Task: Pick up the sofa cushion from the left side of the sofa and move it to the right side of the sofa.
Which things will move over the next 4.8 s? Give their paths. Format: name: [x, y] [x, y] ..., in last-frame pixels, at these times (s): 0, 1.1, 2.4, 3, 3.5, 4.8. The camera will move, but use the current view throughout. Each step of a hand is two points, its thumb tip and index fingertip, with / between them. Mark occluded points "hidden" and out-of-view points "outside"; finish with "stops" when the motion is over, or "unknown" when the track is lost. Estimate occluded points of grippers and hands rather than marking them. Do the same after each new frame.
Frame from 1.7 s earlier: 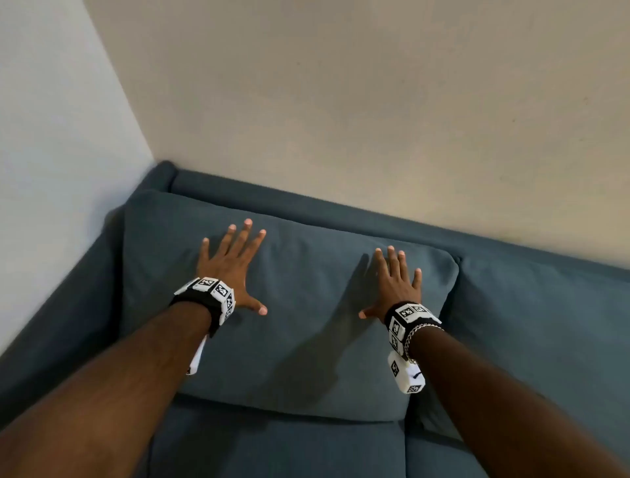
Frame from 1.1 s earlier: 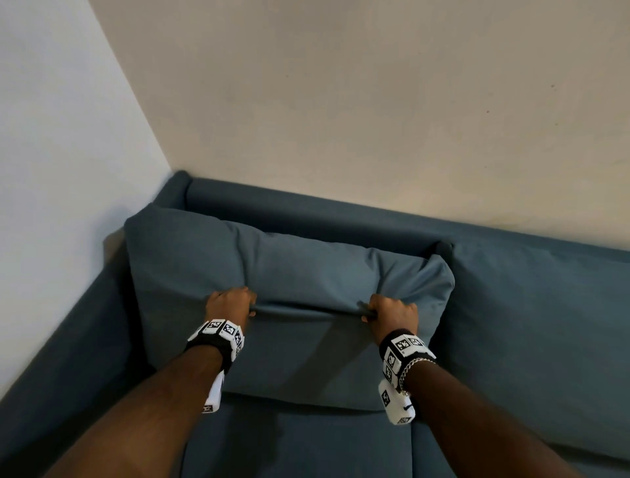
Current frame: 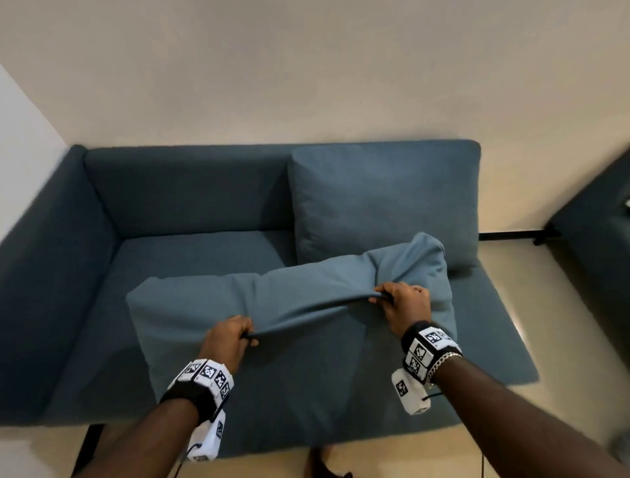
blue-grey sofa cushion: [300, 350] [409, 346] [378, 339] [352, 339] [351, 338] [373, 341]
left hand: [243, 347]/[242, 342] [382, 345]/[361, 310] [314, 322]/[293, 294] [272, 324]/[266, 315] [266, 327]/[255, 317] [256, 383]/[258, 393]
right hand: [369, 301]/[374, 297] [435, 324]/[436, 302] [346, 321]/[349, 301] [260, 308]/[267, 291] [264, 322]/[267, 305] [293, 305]/[297, 284]

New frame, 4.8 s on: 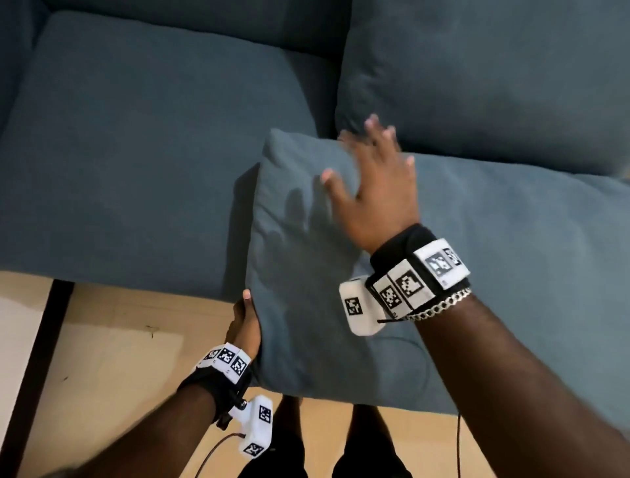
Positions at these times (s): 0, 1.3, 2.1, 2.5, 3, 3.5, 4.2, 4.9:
blue-grey sofa cushion: [453, 281] [461, 281] [467, 273] [482, 273] [469, 276] [465, 273] [476, 269] [472, 282]
left hand: [244, 288]/[246, 294] [373, 235]/[341, 192] [495, 233]/[451, 187] [492, 239]/[449, 194] [496, 246]/[453, 199] [496, 250]/[453, 204] [493, 249]/[449, 202] [489, 256]/[450, 205]
right hand: [326, 186]/[340, 147] [394, 187]/[408, 154] [551, 195]/[579, 161] [568, 165]/[597, 124] [568, 211]/[569, 187] [611, 191]/[598, 187] [600, 239]/[629, 208] [606, 215]/outside

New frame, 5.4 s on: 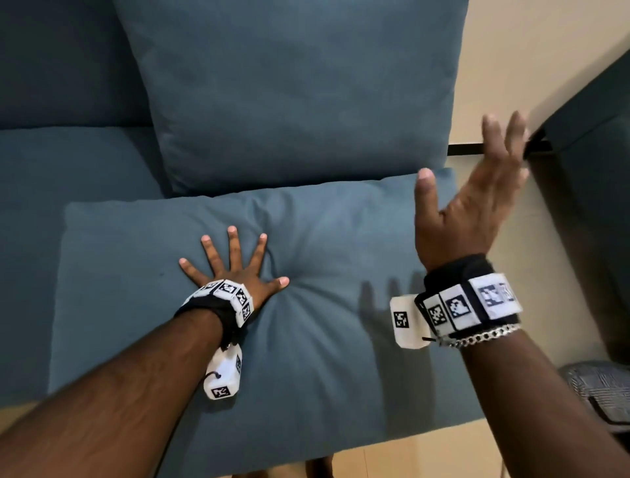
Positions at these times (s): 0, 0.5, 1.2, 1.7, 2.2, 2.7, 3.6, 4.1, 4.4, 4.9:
blue-grey sofa cushion: [271, 317] [273, 307] [260, 307] [254, 315] [257, 311] [220, 314] [209, 324] [276, 287] [273, 297] [266, 300]
left hand: [293, 277]/[263, 235] [294, 276]/[262, 235] [285, 273]/[259, 232] [189, 289]/[176, 237] [62, 382]/[61, 352] [66, 356]/[64, 334] [140, 366]/[126, 324] [204, 252]/[201, 234] [214, 268]/[205, 248] [327, 295]/[321, 264]
right hand: [412, 183]/[456, 137] [400, 227]/[417, 205] [343, 210]/[370, 172] [219, 281]/[242, 245] [165, 292]/[186, 256] [6, 298]/[35, 248] [126, 345]/[140, 291] [260, 311]/[276, 265] [282, 289]/[305, 238] [388, 262]/[388, 232]

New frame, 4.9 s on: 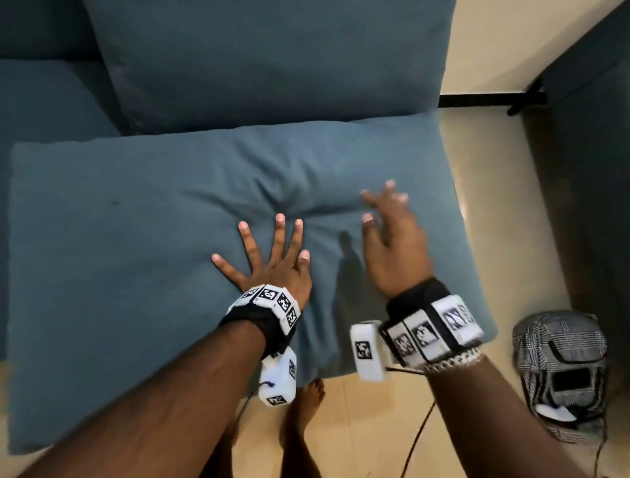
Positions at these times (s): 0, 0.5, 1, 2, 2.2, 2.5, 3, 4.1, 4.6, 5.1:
blue-grey sofa cushion: [241, 256] [263, 240] [264, 237] [244, 276] [245, 273] [246, 279] [242, 273] [251, 283] [235, 294] [217, 295]
left hand: [306, 251]/[300, 219] [304, 232]/[294, 206] [303, 231]/[294, 206] [273, 307]/[259, 261] [271, 278]/[259, 237] [263, 272]/[261, 237] [244, 288]/[245, 249] [186, 276]/[187, 239] [141, 336]/[113, 297] [136, 309]/[124, 268]
right hand: [368, 215]/[369, 183] [484, 201]/[530, 167] [419, 317]/[449, 277] [343, 316]/[365, 277] [310, 338]/[330, 296] [300, 340]/[327, 302] [260, 348]/[280, 309] [193, 362]/[206, 320] [162, 385]/[165, 339] [137, 352]/[143, 303]

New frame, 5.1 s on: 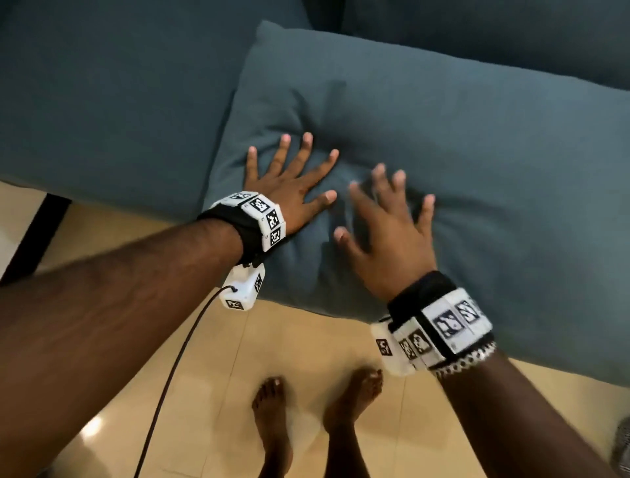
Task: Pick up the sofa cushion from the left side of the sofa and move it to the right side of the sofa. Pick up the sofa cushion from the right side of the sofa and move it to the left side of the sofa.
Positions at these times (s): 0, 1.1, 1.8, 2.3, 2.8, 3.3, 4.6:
blue-grey sofa cushion: [438, 197] [419, 194] [421, 201] [413, 200] [438, 205] [453, 200] outside
left hand: [335, 190]/[334, 149] [250, 188]/[223, 194] [163, 172]/[234, 188] [183, 191]/[257, 203] [223, 197]/[223, 221] [331, 367]/[362, 271] outside
right hand: [342, 223]/[359, 180] [263, 246]/[270, 202] [244, 254]/[226, 218] [264, 258]/[258, 214] [313, 292]/[324, 243] [433, 351]/[478, 291] outside

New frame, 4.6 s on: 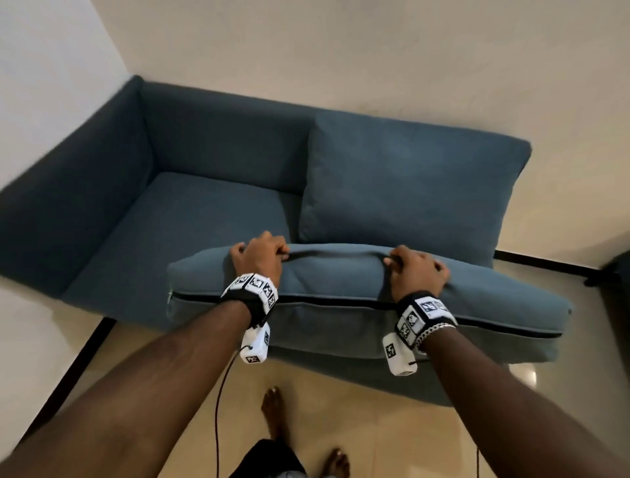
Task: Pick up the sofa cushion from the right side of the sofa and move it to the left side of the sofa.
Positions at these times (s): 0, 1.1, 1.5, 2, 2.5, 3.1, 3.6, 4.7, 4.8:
blue-grey sofa cushion: [362, 310] [350, 247] [368, 232] [374, 236] [374, 237] [367, 248] [365, 253] [354, 231] [349, 237]
left hand: [278, 256]/[283, 253] [415, 232]/[415, 199] [422, 241]/[413, 193] [418, 242]/[413, 196] [404, 247]/[396, 194] [380, 252]/[379, 198] [374, 258]/[375, 203] [271, 247]/[286, 192] [264, 247]/[277, 195]
right hand: [394, 258]/[395, 259] [487, 206]/[494, 201] [536, 186]/[553, 171] [489, 206]/[495, 190] [472, 200]/[471, 189] [429, 222]/[426, 219] [404, 228]/[406, 217] [303, 200]/[315, 191] [300, 210]/[313, 206]

